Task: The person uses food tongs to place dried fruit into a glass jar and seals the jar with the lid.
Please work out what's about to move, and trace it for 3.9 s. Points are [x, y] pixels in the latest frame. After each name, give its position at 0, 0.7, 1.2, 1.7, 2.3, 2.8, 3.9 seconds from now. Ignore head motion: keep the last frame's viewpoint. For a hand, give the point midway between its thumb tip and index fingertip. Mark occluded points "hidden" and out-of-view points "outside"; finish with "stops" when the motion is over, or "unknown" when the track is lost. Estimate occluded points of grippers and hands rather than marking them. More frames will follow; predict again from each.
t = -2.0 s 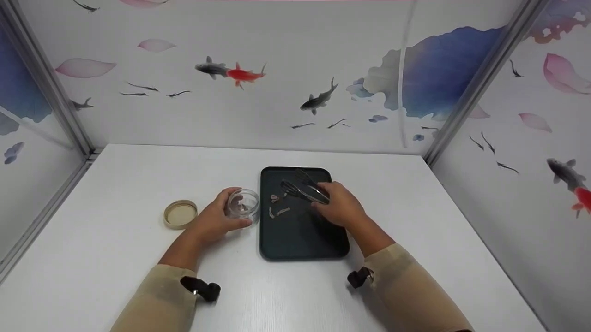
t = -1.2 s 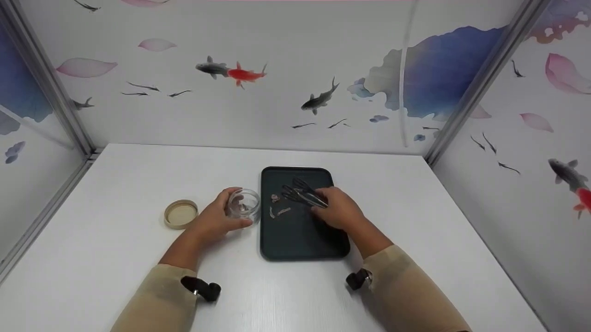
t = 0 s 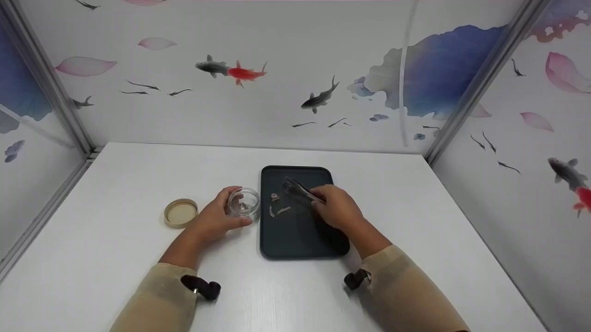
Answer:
metal food tongs: [307, 194] [291, 187] [270, 190] [263, 196] [267, 196] [278, 198] [307, 204]
right hand: [316, 198] [298, 191] [280, 196] [272, 201] [273, 198] [285, 200] [316, 208]

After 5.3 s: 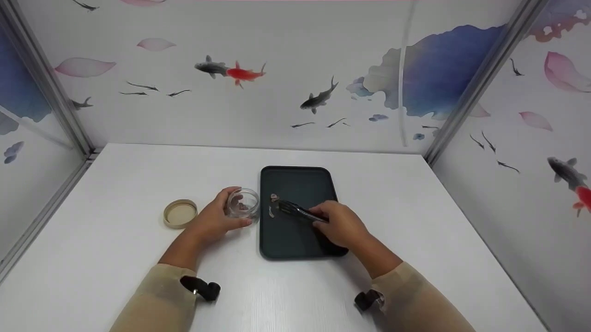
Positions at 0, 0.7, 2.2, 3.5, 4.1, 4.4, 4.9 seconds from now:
metal food tongs: [307, 213] [307, 211] [269, 200] [268, 202] [287, 204] [294, 206] [297, 210]
right hand: [317, 218] [316, 215] [278, 205] [275, 205] [295, 206] [302, 208] [305, 213]

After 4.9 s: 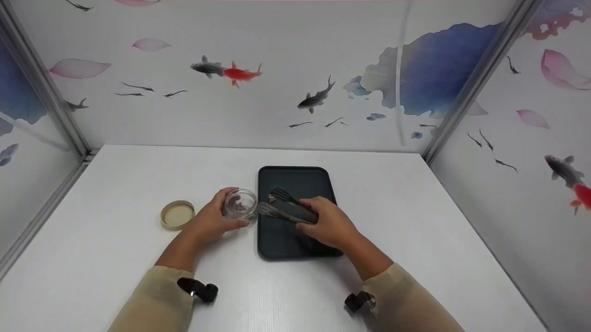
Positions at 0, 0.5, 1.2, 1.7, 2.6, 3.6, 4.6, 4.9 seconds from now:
metal food tongs: [295, 210] [294, 214] [296, 214] [296, 212] [292, 198] [268, 200] [283, 191] [291, 187]
right hand: [302, 213] [302, 218] [305, 218] [306, 216] [301, 202] [277, 205] [292, 193] [300, 191]

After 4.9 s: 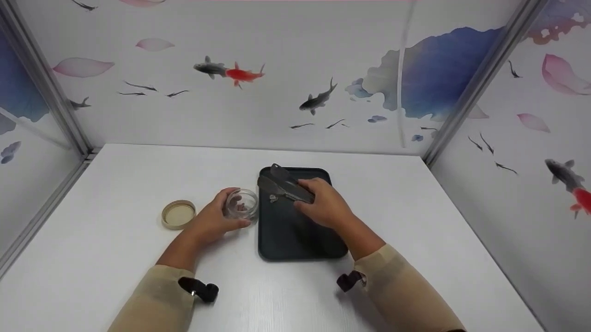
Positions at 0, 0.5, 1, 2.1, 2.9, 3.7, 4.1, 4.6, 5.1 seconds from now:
metal food tongs: [292, 188] [293, 196] [293, 202] [294, 194] [279, 197] [268, 202] [270, 201] [277, 199] [304, 192]
right hand: [301, 192] [302, 200] [302, 206] [303, 200] [288, 201] [277, 206] [278, 204] [286, 202] [312, 196]

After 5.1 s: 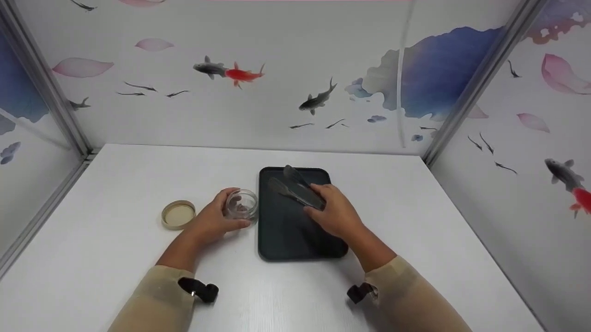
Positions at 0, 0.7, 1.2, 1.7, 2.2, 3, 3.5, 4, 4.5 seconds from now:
metal food tongs: [304, 192] [346, 190] [369, 193] [380, 196] [381, 200] [380, 201] [384, 205] stops
right hand: [312, 196] [349, 193] [373, 195] [382, 196] [387, 199] [377, 189] [337, 185] [298, 188] [272, 194]

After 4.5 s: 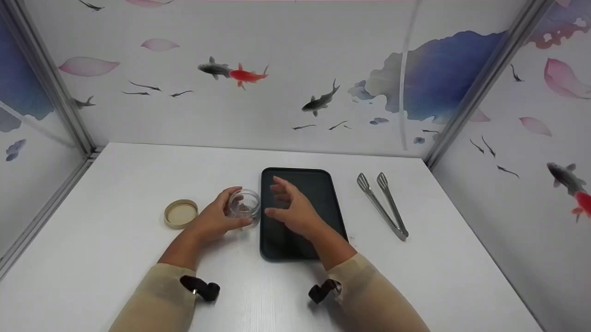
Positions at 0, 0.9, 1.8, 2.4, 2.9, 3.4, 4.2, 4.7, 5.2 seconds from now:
left hand: [252, 204] [250, 204] [250, 203] [223, 195] [199, 191] [188, 201] [189, 210] [188, 207] [195, 205]
right hand: [274, 194] [253, 205] stops

